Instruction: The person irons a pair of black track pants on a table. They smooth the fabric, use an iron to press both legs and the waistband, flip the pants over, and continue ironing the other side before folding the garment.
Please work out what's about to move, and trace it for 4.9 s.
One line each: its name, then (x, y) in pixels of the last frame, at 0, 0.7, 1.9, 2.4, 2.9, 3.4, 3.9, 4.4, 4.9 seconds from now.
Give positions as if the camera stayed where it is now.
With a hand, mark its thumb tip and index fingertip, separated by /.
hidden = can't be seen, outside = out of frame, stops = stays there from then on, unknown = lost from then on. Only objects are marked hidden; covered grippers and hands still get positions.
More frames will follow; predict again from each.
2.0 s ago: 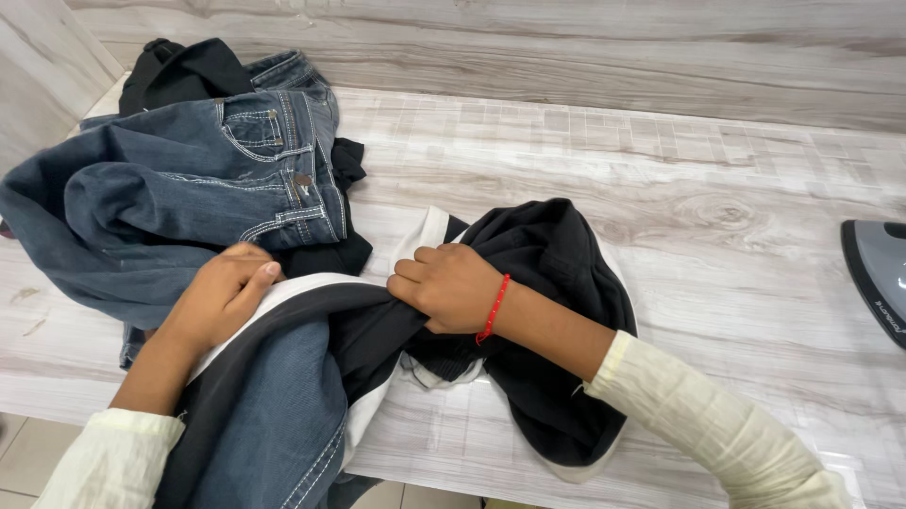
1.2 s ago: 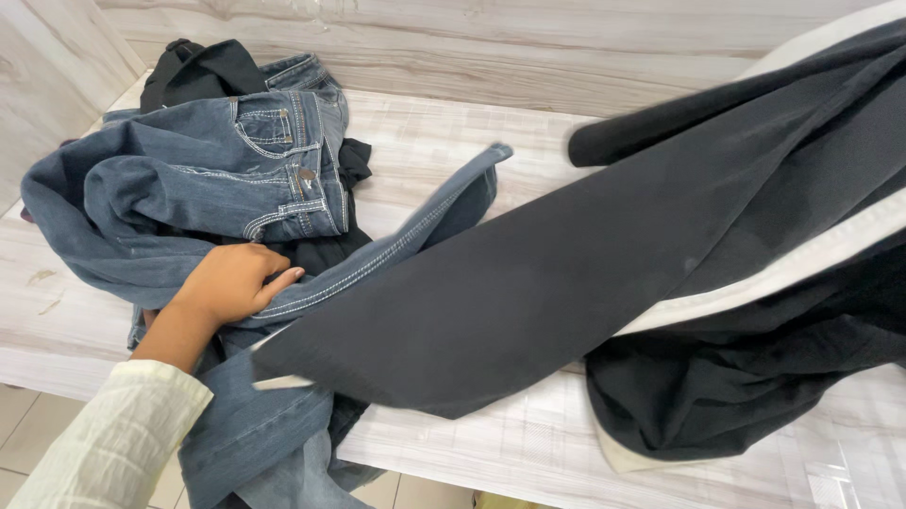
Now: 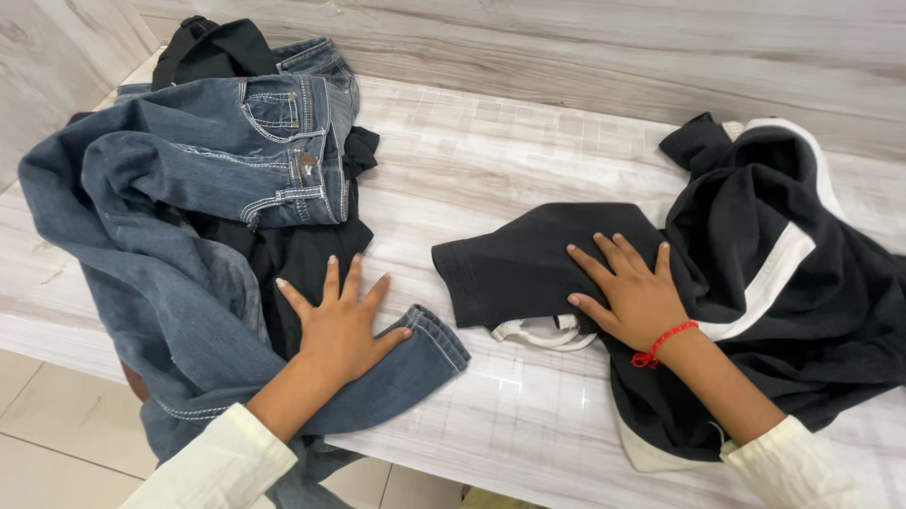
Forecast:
black track pants with white stripe: (722, 283) (736, 290) (638, 360) (551, 350) (560, 290) (545, 282) (571, 261) (696, 268) (722, 255)
blue jeans with white stitching: (163, 198) (206, 186) (338, 190) stops
left hand: (403, 330)/(392, 273) (293, 364)/(315, 320) (526, 211)/(528, 182) (586, 284)/(574, 237) (502, 190)/(474, 162) (654, 271)/(647, 240) (565, 212)/(541, 183) outside outside
right hand: (574, 298)/(575, 245) (549, 277)/(553, 232) (771, 487)/(803, 495) (878, 384)/(851, 367) (896, 270)/(889, 272) (845, 205)/(865, 202) outside outside outside

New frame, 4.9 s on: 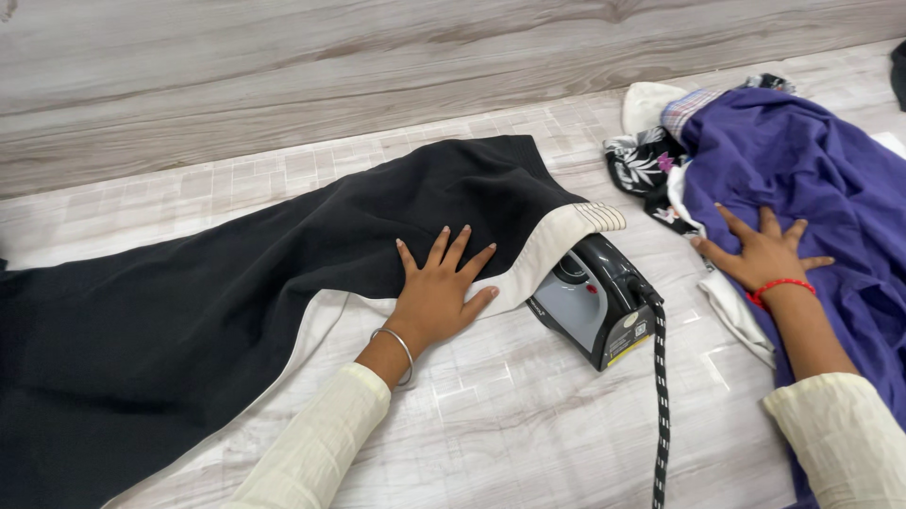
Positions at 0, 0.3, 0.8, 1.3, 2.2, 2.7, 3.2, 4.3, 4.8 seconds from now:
black track pants with white stripe: (226, 311) (214, 310) (161, 366) (163, 376) (106, 406) (149, 407) (156, 405) (183, 311) (114, 348)
grey and black electric iron: (595, 300) (595, 300) (610, 339) (689, 272) (567, 283) (591, 297) (610, 325) (693, 394) (693, 394)
clothes pile topped by purple garment: (800, 226) (771, 195) (714, 345) stops
left hand: (495, 290)/(491, 248) (495, 287)/(490, 245) (553, 341)/(527, 290) (246, 451)/(259, 406) (269, 455)/(274, 399) (359, 449)/(360, 371) (382, 469)/(391, 428) (202, 380)/(219, 361) (226, 361)/(236, 340)
right hand: (695, 245)/(720, 210) (703, 225)/(738, 197) (596, 293)/(613, 195) (655, 264)/(695, 163) (588, 267)/(577, 203) (590, 255)/(611, 220) (619, 290)/(629, 235) (607, 338)/(621, 326) (568, 329)/(565, 304)

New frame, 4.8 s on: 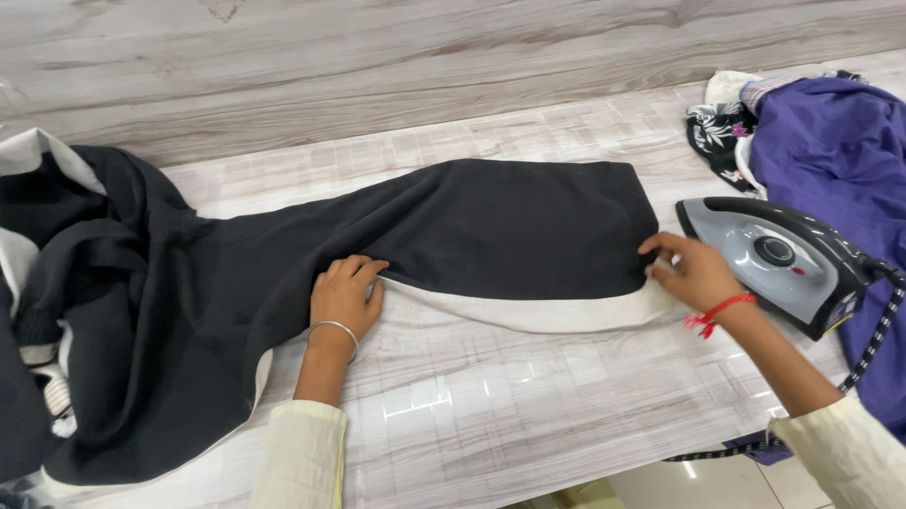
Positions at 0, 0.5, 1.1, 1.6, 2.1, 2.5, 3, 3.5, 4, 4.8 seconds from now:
black track pants with white stripe: (290, 269) (240, 268) (283, 284) (305, 298) (319, 295) stops
grey and black electric iron: (772, 262) (772, 262) (772, 262) (772, 262) (779, 272) (698, 243) (588, 226) (620, 193) (638, 182) (635, 231)
left hand: (376, 282)/(382, 267) (330, 277)/(327, 262) (337, 344)/(326, 347) (415, 352)/(406, 301) (526, 338)/(529, 291) (542, 363)/(544, 318) (541, 359)/(542, 322) (544, 361)/(546, 329) (542, 362)/(542, 326) (575, 378)/(572, 325)
right hand: (648, 267)/(645, 249) (768, 89)/(779, 65) (775, 181)/(766, 166) (589, 283)/(584, 248) (793, 250)/(797, 197) (704, 240)/(689, 179) (569, 193)/(573, 173) (613, 155)/(623, 145) (632, 145)/(644, 133) (623, 197)/(641, 184)

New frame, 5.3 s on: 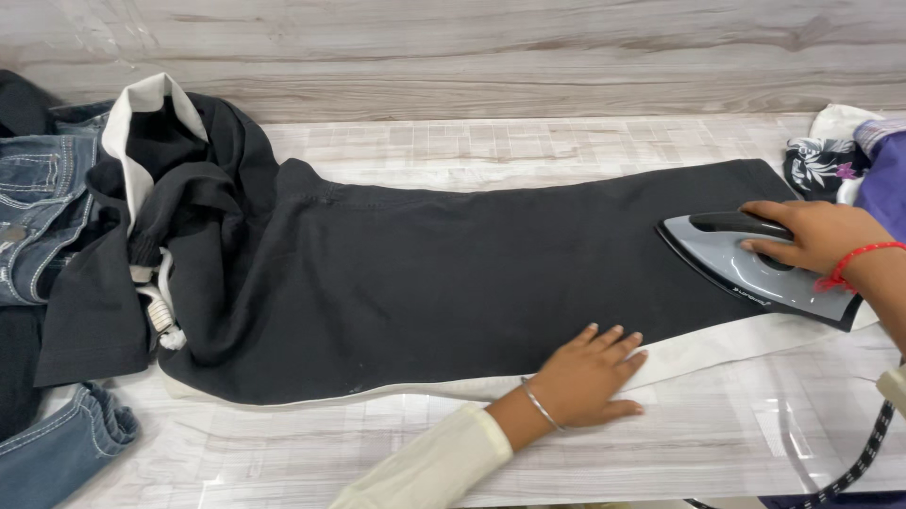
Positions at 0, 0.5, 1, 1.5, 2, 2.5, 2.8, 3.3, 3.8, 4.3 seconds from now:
black track pants with white stripe: (403, 283) (403, 283) (403, 283) (403, 283) (407, 280) (404, 281) (403, 294) (396, 300) (419, 292) (413, 309)
grey and black electric iron: (757, 266) (587, 304) (574, 231) (536, 239) (536, 251) (634, 266) (610, 282) (589, 285) (575, 284) (476, 284)
left hand: (641, 409)/(643, 352) (467, 311)/(452, 261) (473, 315)/(450, 257) (522, 403)/(527, 342) (567, 387)/(561, 385) (552, 393)/(546, 353) (365, 398)/(360, 369) (375, 436)/(358, 422) (398, 315)/(389, 276) (389, 291)/(379, 249)
right hand: (748, 243)/(757, 207) (567, 283)/(573, 257) (561, 214)/(575, 196) (511, 205)/(535, 192) (511, 227)/(531, 212) (615, 237)/(634, 218) (595, 259)/(611, 237) (583, 272)/(589, 239) (556, 246)/(559, 215) (465, 262)/(450, 236)

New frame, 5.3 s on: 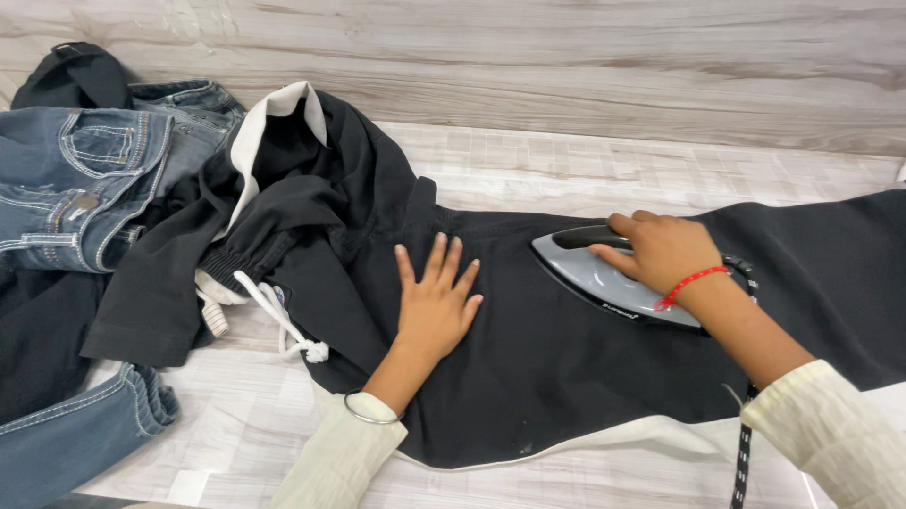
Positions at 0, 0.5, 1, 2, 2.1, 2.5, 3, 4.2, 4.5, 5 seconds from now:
black track pants with white stripe: (488, 325) (491, 293) (478, 295) (485, 290) (488, 290) (483, 293) (469, 322) (504, 346) (488, 344) (460, 315)
grey and black electric iron: (616, 276) (736, 271) (778, 294) (568, 270) (562, 263) (564, 266) (553, 277) (421, 309) (398, 300) (531, 272)
left hand: (484, 300)/(471, 258) (576, 296)/(553, 244) (469, 440)/(482, 385) (367, 308)/(339, 269) (361, 258)/(342, 228) (257, 232)/(290, 240) (293, 440)/(229, 382) (295, 307)/(302, 301) (307, 332)/(306, 317) (295, 406)/(253, 366)
right hand: (596, 251)/(619, 235) (721, 243)/(747, 228) (766, 268)/(794, 258) (545, 239)/(574, 223) (544, 238)/(572, 221) (545, 241)/(572, 225) (538, 264)/(551, 235) (395, 299)/(421, 267) (372, 292)/(400, 261) (513, 250)/(548, 234)

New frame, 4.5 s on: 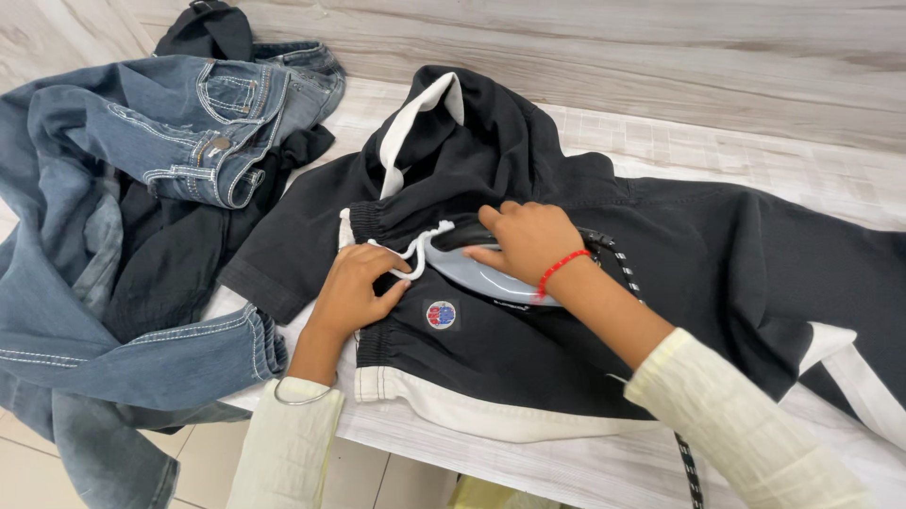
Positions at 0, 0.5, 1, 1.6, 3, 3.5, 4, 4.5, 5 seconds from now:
black track pants with white stripe: (566, 325) (544, 291) (548, 248) (567, 271) (554, 308) (554, 308) (638, 262) (615, 264) (554, 305)
grey and black electric iron: (495, 266) (632, 258) (518, 321) (583, 377) (642, 307) (668, 296) outside outside outside
left hand: (405, 283)/(406, 269) (393, 348)/(357, 305) (380, 385)/(374, 344) (356, 366)/(359, 355) (533, 368)/(507, 302) (527, 372)/(505, 301) (660, 292)/(629, 285) outside (680, 478)/(661, 459)
right hand: (472, 254)/(502, 228) (617, 233)/(655, 222) (511, 312)/(532, 276) (584, 385)/(595, 341) (619, 288)/(655, 269) (645, 278)/(677, 254) outside outside outside

